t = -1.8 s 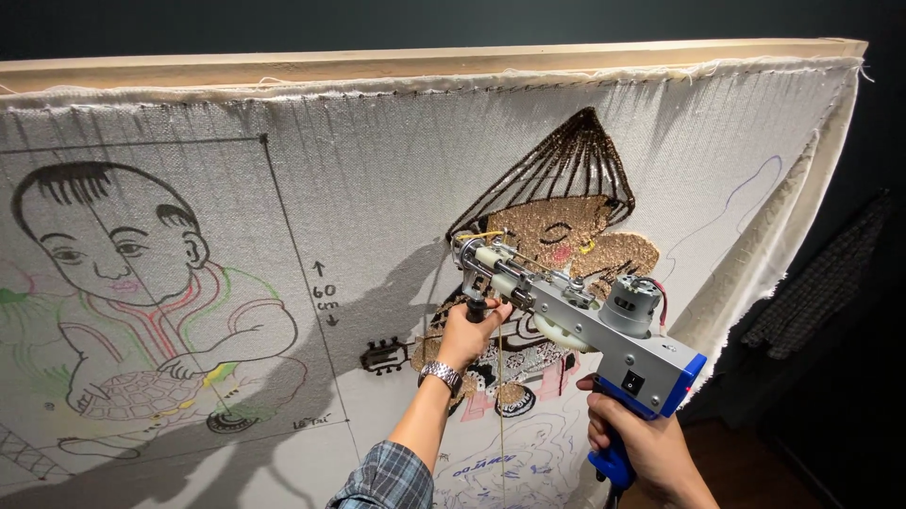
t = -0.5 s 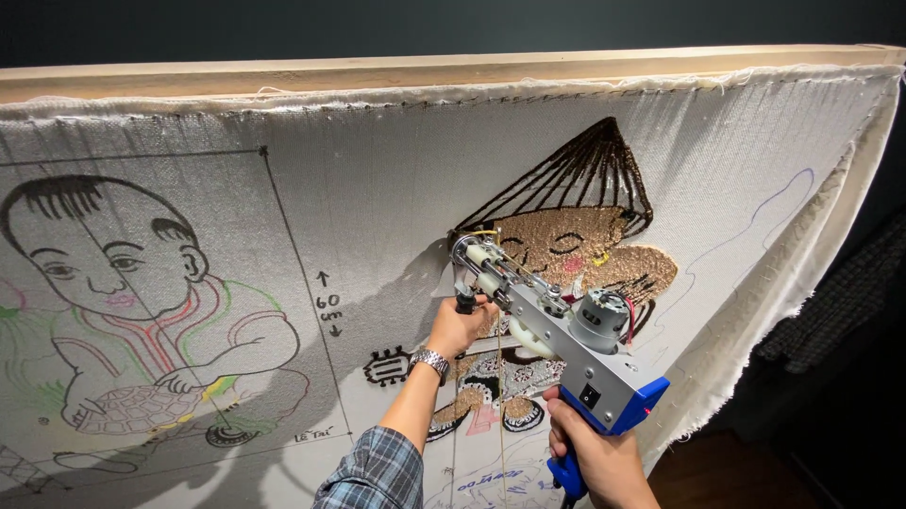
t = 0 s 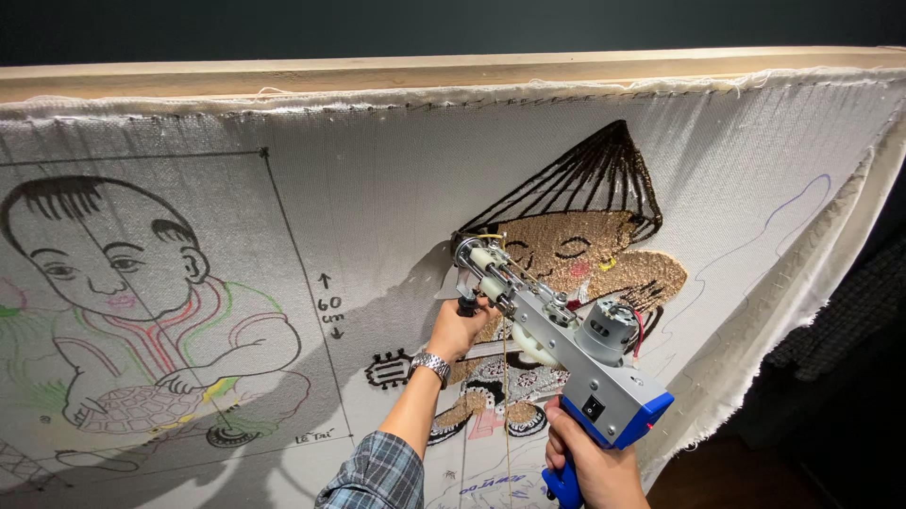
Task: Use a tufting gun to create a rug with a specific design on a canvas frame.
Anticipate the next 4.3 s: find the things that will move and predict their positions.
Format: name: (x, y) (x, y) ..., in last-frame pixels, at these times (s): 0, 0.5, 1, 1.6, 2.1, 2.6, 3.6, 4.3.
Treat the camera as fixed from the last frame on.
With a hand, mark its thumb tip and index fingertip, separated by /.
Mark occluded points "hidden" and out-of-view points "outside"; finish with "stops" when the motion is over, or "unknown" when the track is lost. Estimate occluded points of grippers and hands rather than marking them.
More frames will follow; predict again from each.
grey and blue tufting gun: (572, 353) (576, 352) (577, 347) (599, 352) (640, 362) (627, 357) (598, 348) (586, 348)
left hand: (495, 311)/(492, 314) (494, 307)/(487, 311) (494, 303)/(487, 310) (512, 311)/(502, 307) (538, 322)/(540, 325) (527, 325)/(533, 319) (517, 319)/(521, 312) (505, 311)/(507, 313)
right hand: (550, 413)/(550, 408) (550, 408)/(549, 402) (549, 404)/(545, 397) (580, 421)/(572, 403) (632, 440)/(627, 437) (617, 432)/(599, 412) (585, 419)/(579, 409) (563, 416)/(560, 407)

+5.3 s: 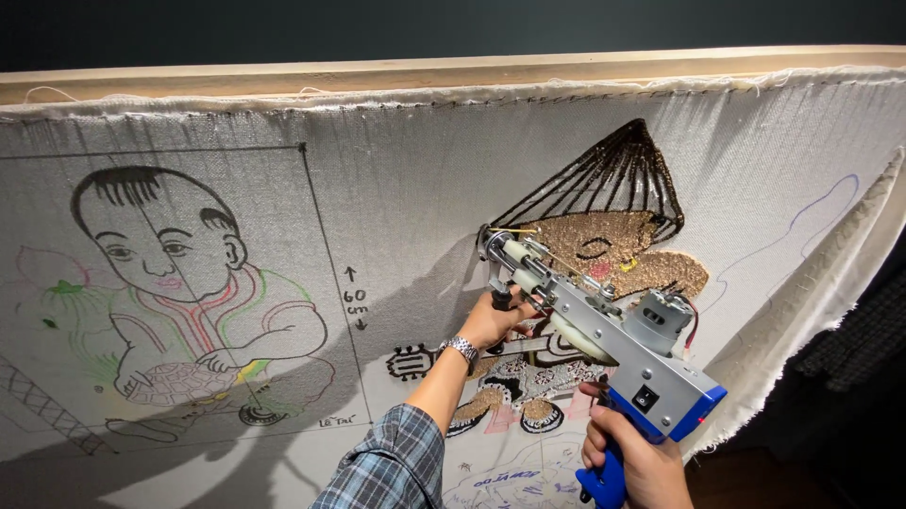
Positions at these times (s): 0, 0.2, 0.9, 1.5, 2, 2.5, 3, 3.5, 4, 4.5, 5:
grey and blue tufting gun: (617, 342) (639, 347) (674, 347) (674, 358) (671, 357) (670, 360) (666, 355) (655, 343) (647, 338) (634, 336) (595, 344)
left hand: (536, 307)/(528, 306) (550, 313)/(541, 312) (567, 309)/(560, 303) (488, 244)/(475, 241) (486, 258)/(480, 260) (487, 244)/(480, 243) (493, 286)/(490, 291) (551, 320)/(547, 308) (544, 315)/(544, 314) (543, 312)/(540, 314) (514, 298)/(512, 307)
right hand: (596, 411)/(584, 391) (626, 423)/(608, 398) (665, 425)/(648, 407) (667, 438)/(660, 423) (665, 437)/(662, 428) (666, 441)/(664, 434) (663, 437)/(659, 425) (649, 423)/(647, 419) (638, 415)/(628, 403) (620, 410)/(613, 401) (569, 405)/(561, 389)

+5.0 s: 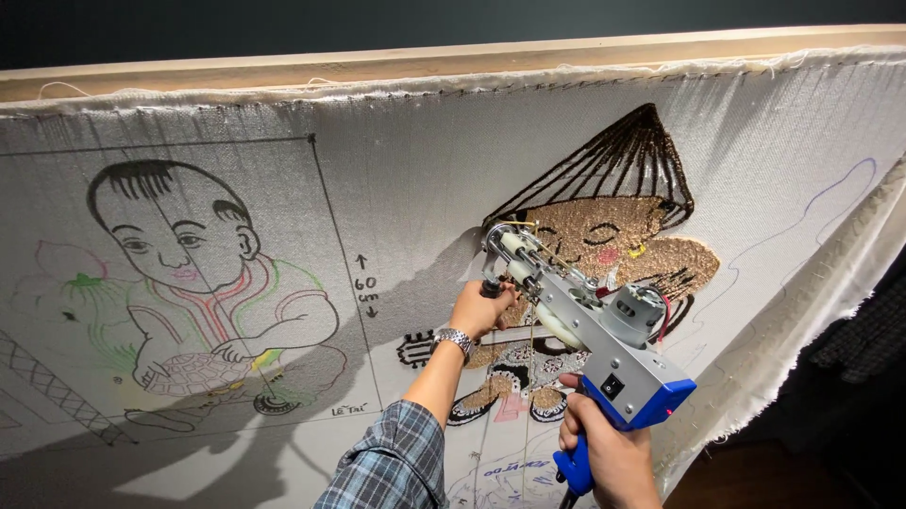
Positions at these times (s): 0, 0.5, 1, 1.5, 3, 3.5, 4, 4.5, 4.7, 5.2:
grey and blue tufting gun: (597, 335) (594, 334) (595, 333) (601, 330) (669, 344) (657, 341) (647, 335) (625, 326) (607, 326) (604, 332)
left hand: (515, 290)/(514, 299) (510, 282)/(506, 300) (509, 281)/(508, 292) (514, 276)/(509, 293) (560, 303)/(561, 299) (553, 310)/(558, 309) (546, 308)/(546, 310) (540, 300)/(541, 303) (527, 296)/(528, 301) (517, 293)/(517, 299)
right hand: (571, 397)/(563, 381) (563, 394)/(559, 386) (563, 392)/(559, 384) (569, 390)/(563, 381) (654, 424)/(631, 396) (647, 420)/(625, 394) (637, 412)/(615, 388) (607, 400)/(597, 381) (583, 397)/(578, 375) (575, 398)/(569, 385)

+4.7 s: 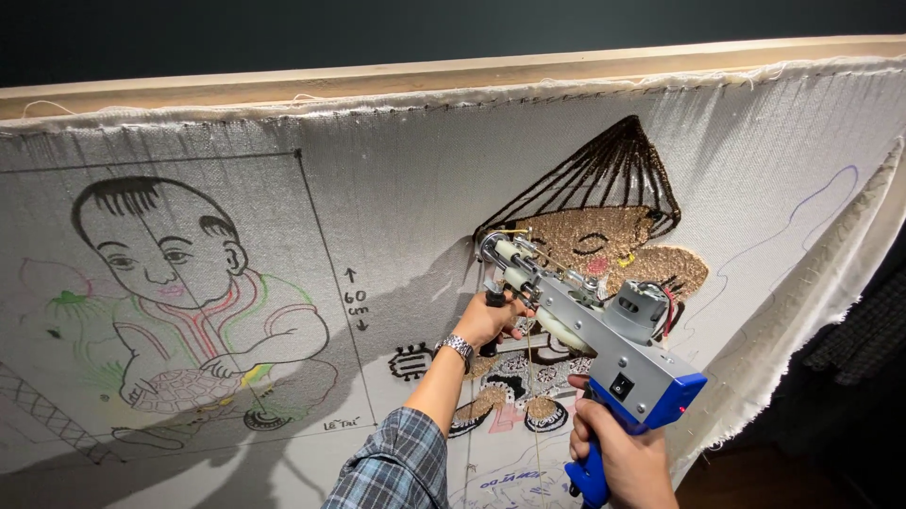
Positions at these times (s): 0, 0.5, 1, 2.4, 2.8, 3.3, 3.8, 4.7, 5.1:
grey and blue tufting gun: (602, 332) (598, 338) (601, 332) (641, 345) (675, 347) (651, 348) (654, 348) (667, 349) (666, 347)
left hand: (523, 303)/(523, 308) (512, 300)/(513, 306) (514, 292)/(513, 302) (543, 306)/(531, 299) (559, 303)/(554, 299) (547, 320)/(542, 312) (548, 318)/(543, 312) (489, 258)/(498, 261) (530, 318)/(535, 289)
right hand: (579, 403)/(573, 381) (571, 404)/(565, 392) (575, 397)/(569, 388) (628, 418)/(607, 394) (661, 427)/(637, 401) (643, 426)/(621, 402) (645, 425)/(622, 401) (663, 429)/(637, 402) (663, 427)/(636, 401)

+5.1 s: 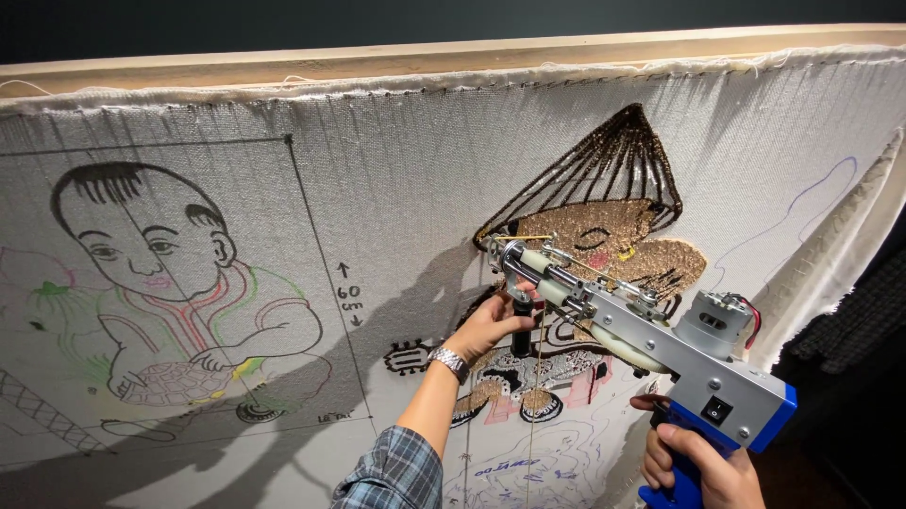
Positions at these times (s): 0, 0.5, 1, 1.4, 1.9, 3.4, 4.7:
grey and blue tufting gun: (668, 348) (667, 342) (661, 334) (643, 324) (622, 328) (620, 330) (664, 334)
left hand: (528, 318)/(533, 288) (557, 314)/(550, 319) (554, 312)/(542, 309) (546, 303)/(540, 302) (531, 293)/(531, 296) (524, 287)/(521, 288) (562, 305)/(552, 316)
right hand: (666, 430)/(638, 403) (663, 423)/(638, 399) (656, 413)/(633, 391) (635, 403)/(617, 381) (604, 399)/(594, 387) (598, 398)/(585, 381) (659, 418)/(637, 393)

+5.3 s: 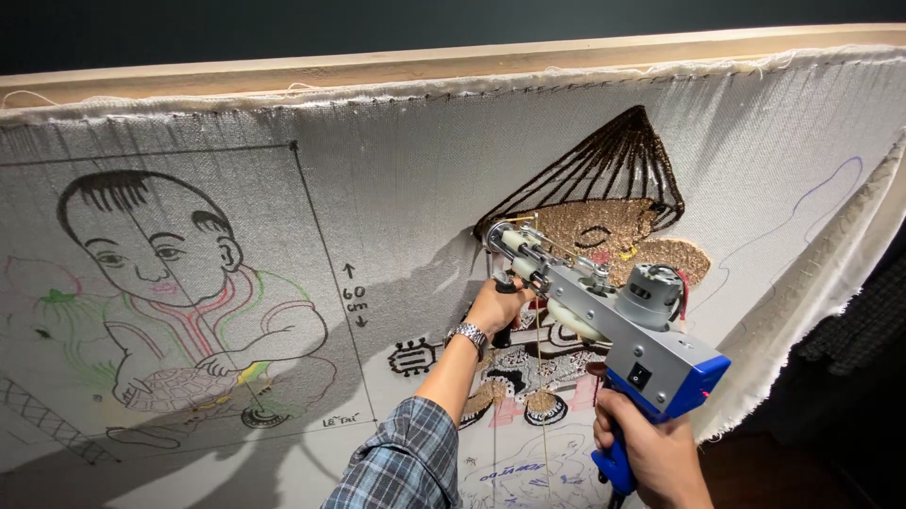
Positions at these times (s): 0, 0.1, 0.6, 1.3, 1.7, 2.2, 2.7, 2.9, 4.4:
grey and blue tufting gun: (614, 324) (608, 325) (605, 330) (607, 332) (624, 331) (681, 341) (655, 331) (652, 332) (598, 332)
left hand: (538, 289)/(527, 299) (530, 291)/(519, 296) (525, 292)/(515, 295) (522, 287)/(516, 293) (535, 291)/(527, 295) (568, 302)/(557, 302) (556, 307)/(540, 314) (555, 307)/(538, 314) (517, 286)/(512, 292)
right hand: (603, 395)/(605, 391) (593, 395)/(587, 382) (584, 398)/(577, 387) (585, 396)/(579, 388) (607, 404)/(592, 382) (672, 426)/(644, 398) (649, 416)/(626, 392) (647, 415)/(622, 390) (577, 393)/(573, 386)

